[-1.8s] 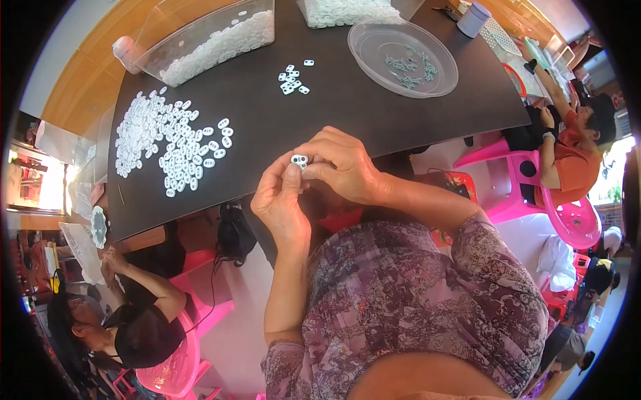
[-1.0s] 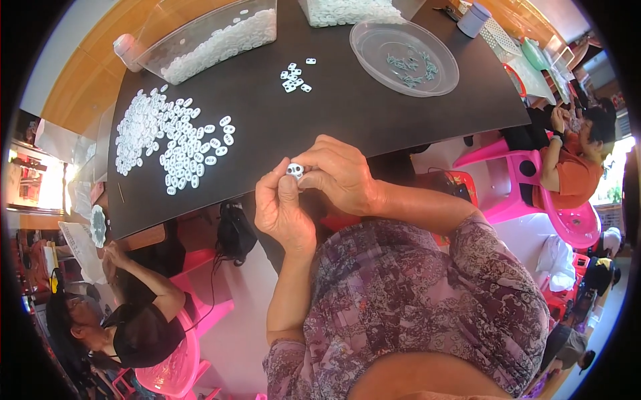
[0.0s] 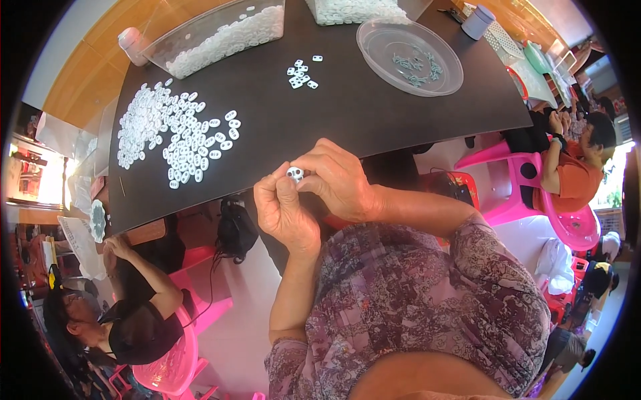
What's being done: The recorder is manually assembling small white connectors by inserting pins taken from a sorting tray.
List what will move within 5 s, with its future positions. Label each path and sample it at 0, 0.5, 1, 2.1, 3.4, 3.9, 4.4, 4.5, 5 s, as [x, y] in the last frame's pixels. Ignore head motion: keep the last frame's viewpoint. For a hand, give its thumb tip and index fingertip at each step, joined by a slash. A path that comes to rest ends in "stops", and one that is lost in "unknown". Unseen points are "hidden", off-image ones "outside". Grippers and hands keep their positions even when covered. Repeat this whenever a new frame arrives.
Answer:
white oval connector: [295, 174] [289, 176] [287, 189] [372, 32] hidden hidden hidden hidden hidden
left hand: [284, 180]/[285, 169] [275, 182]/[280, 174] [274, 198]/[276, 186] [366, 313]/[382, 300] [391, 252]/[392, 242] [337, 147]/[331, 153] [333, 129]/[326, 135] [325, 133]/[320, 138] [295, 132]/[293, 136]
right hand: [299, 182]/[298, 166] [295, 183]/[290, 168] [291, 194]/[289, 177] [378, 35]/[379, 31] [413, 56]/[409, 52] [383, 83]/[381, 80] [398, 84]/[393, 80] [403, 85]/[399, 80] [428, 59]/[429, 55]

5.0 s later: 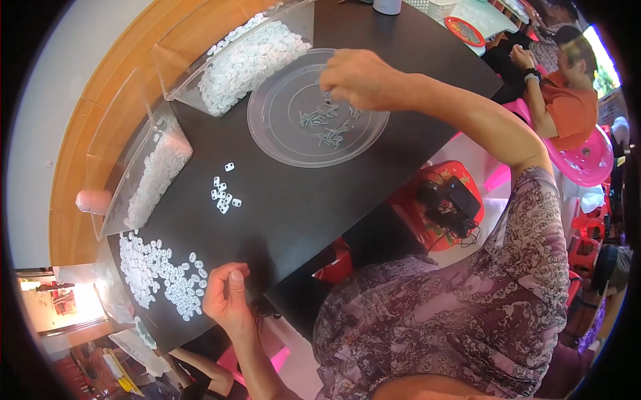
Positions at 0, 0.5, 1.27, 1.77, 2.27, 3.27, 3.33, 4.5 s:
round clear plastic pin tray: [319, 108] [312, 111] [304, 120] stops
small white two-hole connector insert: [229, 167] [229, 167] [229, 167] [229, 167] [229, 167] [262, 182] [261, 186] [251, 271]
small cluster of white two-hole inserts: [223, 196] [230, 194] [235, 205] [239, 212] stops
pile of white oval connector shells: [185, 288] [185, 288] [185, 288] [185, 288] [179, 269] [177, 261] [178, 263] [183, 257]
left hand: [237, 272]/[240, 269] [244, 195]/[222, 170] [278, 207]/[255, 179] [205, 307]/[171, 310] [209, 278]/[175, 274] [208, 273]/[195, 266] [213, 277]/[202, 270] [247, 280]/[241, 272]
right hand: [335, 97]/[334, 92] [371, 103]/[368, 98] [373, 133]/[369, 128] [373, 147]/[367, 143] [373, 164]/[366, 158] [270, 189]/[267, 188] [267, 185]/[264, 185] [257, 279]/[250, 277]

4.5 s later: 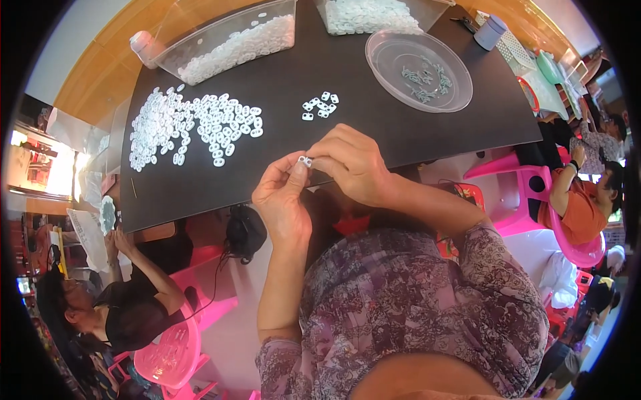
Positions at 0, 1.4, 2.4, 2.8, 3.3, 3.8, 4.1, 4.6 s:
small white two-hole connector insert: [304, 160] [291, 169] [306, 160] [305, 161] [304, 161] [302, 164] [298, 168] [292, 175]
small metal pin: hidden hidden hidden hidden hidden [374, 77] [308, 154] [299, 169]
left hand: [303, 162]/[298, 153] [293, 172]/[289, 167] [297, 161]/[295, 161] [297, 164]/[294, 162] [297, 163]/[295, 161] [295, 163]/[295, 161] [293, 164]/[294, 163] [289, 170]/[291, 169]
right hand: [318, 162]/[316, 154] [307, 174]/[307, 171] [405, 67]/[398, 65] [399, 71]/[393, 70] [394, 70]/[396, 69] [377, 85]/[376, 79] [319, 156]/[313, 150] [305, 172]/[302, 169]

